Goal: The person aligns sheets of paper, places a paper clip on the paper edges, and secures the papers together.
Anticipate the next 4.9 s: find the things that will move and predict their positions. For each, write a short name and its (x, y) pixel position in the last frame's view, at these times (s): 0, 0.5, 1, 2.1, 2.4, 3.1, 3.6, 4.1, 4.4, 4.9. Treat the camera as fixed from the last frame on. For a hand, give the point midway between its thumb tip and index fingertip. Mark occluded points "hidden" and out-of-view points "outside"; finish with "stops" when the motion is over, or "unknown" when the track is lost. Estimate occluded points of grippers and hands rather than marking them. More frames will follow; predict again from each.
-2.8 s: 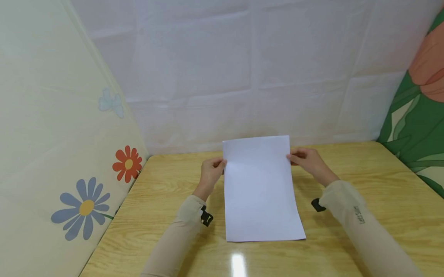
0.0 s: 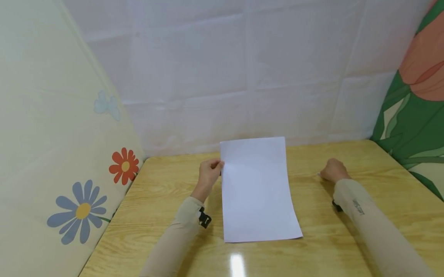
small blue paper clip: (320, 175) (320, 175) hidden (318, 144) (313, 137) (296, 131) (279, 133) (263, 136) (253, 138) (242, 140)
right hand: (331, 176) (328, 176) (330, 174) (323, 143) (318, 136) (302, 129) (285, 132) (268, 138) (258, 140) (246, 141)

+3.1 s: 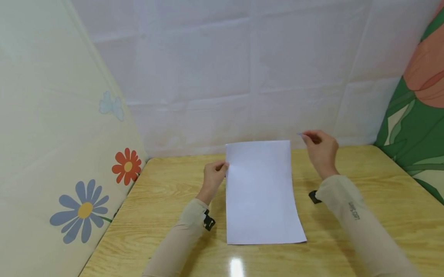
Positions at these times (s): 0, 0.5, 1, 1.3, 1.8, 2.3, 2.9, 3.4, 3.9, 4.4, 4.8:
stack of white paper sheets: (261, 192) (263, 192) (264, 192) (265, 193) (267, 193) (266, 193) (267, 194) (267, 195) (268, 195) (270, 196) (271, 196)
small blue paper clip: (300, 135) (283, 136) (267, 139) (257, 141) (246, 142) (243, 143) stops
left hand: (231, 164) (232, 163) (233, 163) (234, 163) (236, 163) (237, 162) (237, 162) (238, 163) stops
right hand: (307, 133) (289, 136) (272, 140) (262, 142) (250, 143) (247, 144) stops

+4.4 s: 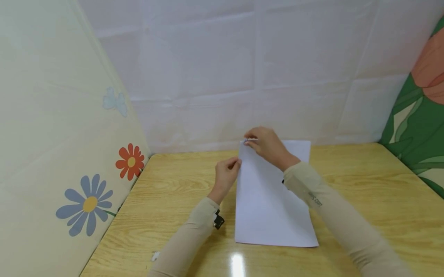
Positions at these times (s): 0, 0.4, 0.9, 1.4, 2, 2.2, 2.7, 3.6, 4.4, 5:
stack of white paper sheets: (273, 193) (274, 193) (274, 191) (273, 190) (273, 190) (273, 190) (272, 191) (269, 189) (269, 185) (271, 177)
small blue paper clip: (243, 142) (244, 142) (244, 143) (242, 143) (242, 143) (242, 142) (243, 145) (234, 141) (233, 138) (239, 131)
right hand: (247, 140) (247, 140) (246, 143) (244, 143) (244, 143) (244, 145) (244, 146) (298, 168) (295, 180) (300, 174)

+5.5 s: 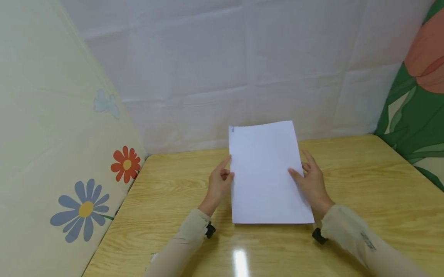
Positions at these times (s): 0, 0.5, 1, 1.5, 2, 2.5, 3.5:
stack of white paper sheets: (268, 173) (266, 176) (261, 179) (260, 186) (260, 191) (259, 191) (257, 185)
small blue paper clip: (232, 129) (233, 130) (232, 134) (232, 143) (232, 151) (230, 157) (230, 154)
left hand: (234, 165) (236, 171) (234, 174) (235, 179) (235, 186) (236, 194) (236, 189)
right hand: (298, 160) (291, 163) (284, 169) (281, 176) (279, 181) (280, 186) (279, 181)

